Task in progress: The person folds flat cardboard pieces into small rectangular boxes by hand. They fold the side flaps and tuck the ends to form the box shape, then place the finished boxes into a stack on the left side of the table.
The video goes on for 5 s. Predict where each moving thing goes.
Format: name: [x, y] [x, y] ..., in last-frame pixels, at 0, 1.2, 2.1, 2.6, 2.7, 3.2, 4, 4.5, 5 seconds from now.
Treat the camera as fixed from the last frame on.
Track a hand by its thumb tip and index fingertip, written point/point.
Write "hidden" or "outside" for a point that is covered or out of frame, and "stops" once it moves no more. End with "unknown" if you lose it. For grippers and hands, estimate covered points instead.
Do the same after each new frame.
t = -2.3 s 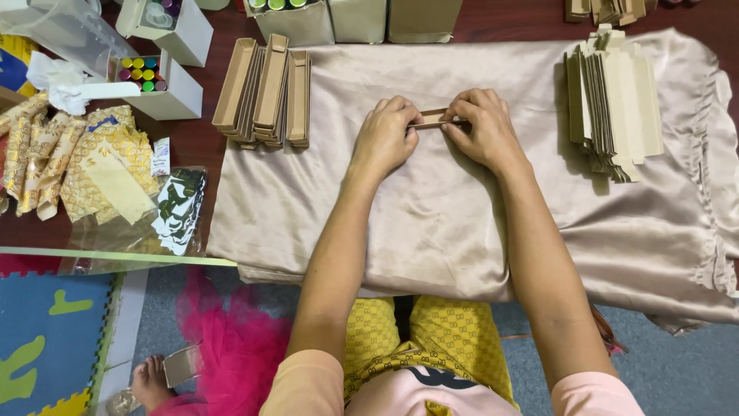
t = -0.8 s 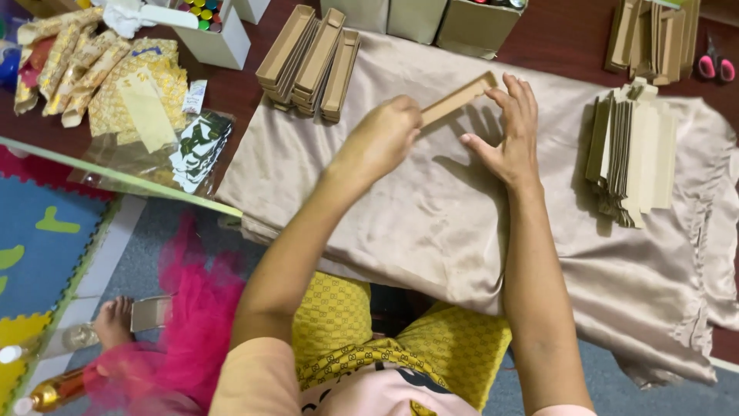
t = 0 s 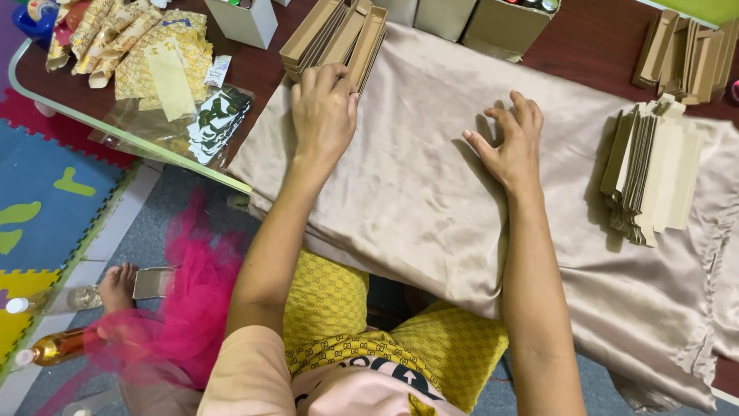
beige cardboard box blank: [676, 173] [681, 167] [672, 166] [671, 161] [672, 159] [691, 150] [512, 124] [490, 122] [487, 124]
left hand: [354, 99]/[351, 92] [574, 160]/[579, 156] [589, 166]/[647, 141] [580, 168]/[642, 144] [582, 168]/[640, 143] [587, 166]/[666, 136] [488, 119]/[501, 109] [464, 130]/[462, 127] [466, 136]/[473, 128]
right hand: [466, 136]/[486, 115] [644, 146]/[653, 151] [667, 162]/[654, 163] [669, 151]/[657, 158] [655, 154]/[643, 156] [670, 141]/[666, 154] [481, 136]/[482, 132] [492, 141]/[496, 135] [489, 143]/[492, 136]

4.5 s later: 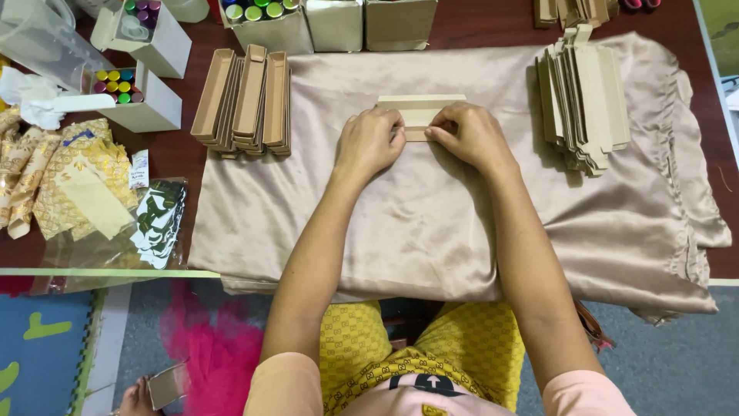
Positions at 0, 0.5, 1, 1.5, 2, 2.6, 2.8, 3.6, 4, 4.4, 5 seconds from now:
left hand: [401, 133]/[398, 131] [406, 136]/[410, 126] [397, 133]/[402, 90] [413, 127]/[420, 121] [430, 149]/[421, 115] [421, 146]/[404, 112] [416, 144]/[405, 111] [410, 135]/[407, 129] [411, 135]/[406, 132] [411, 136]/[411, 130] [412, 136]/[412, 127]
right hand: [432, 133]/[433, 125] [431, 133]/[430, 126] [453, 128]/[451, 87] [440, 124]/[432, 120] [433, 121]/[430, 119] [424, 136]/[422, 116] [423, 135]/[418, 124] [426, 134]/[429, 127] [425, 135]/[429, 130] [423, 133]/[429, 130] [435, 125]/[434, 120]

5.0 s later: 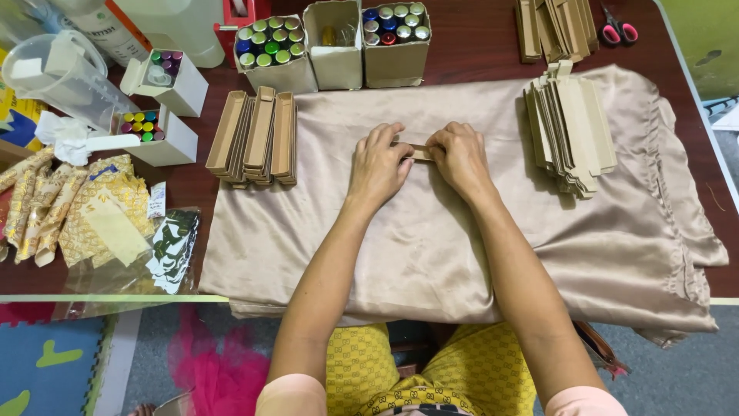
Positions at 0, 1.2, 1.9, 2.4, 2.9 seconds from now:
beige cardboard box blank: [418, 153] [419, 154] [420, 170] [419, 172] [415, 190]
right hand: [433, 152]/[431, 148] [431, 147]/[429, 141] [430, 151]/[437, 133] [424, 156]/[429, 135] [415, 173]/[424, 158]

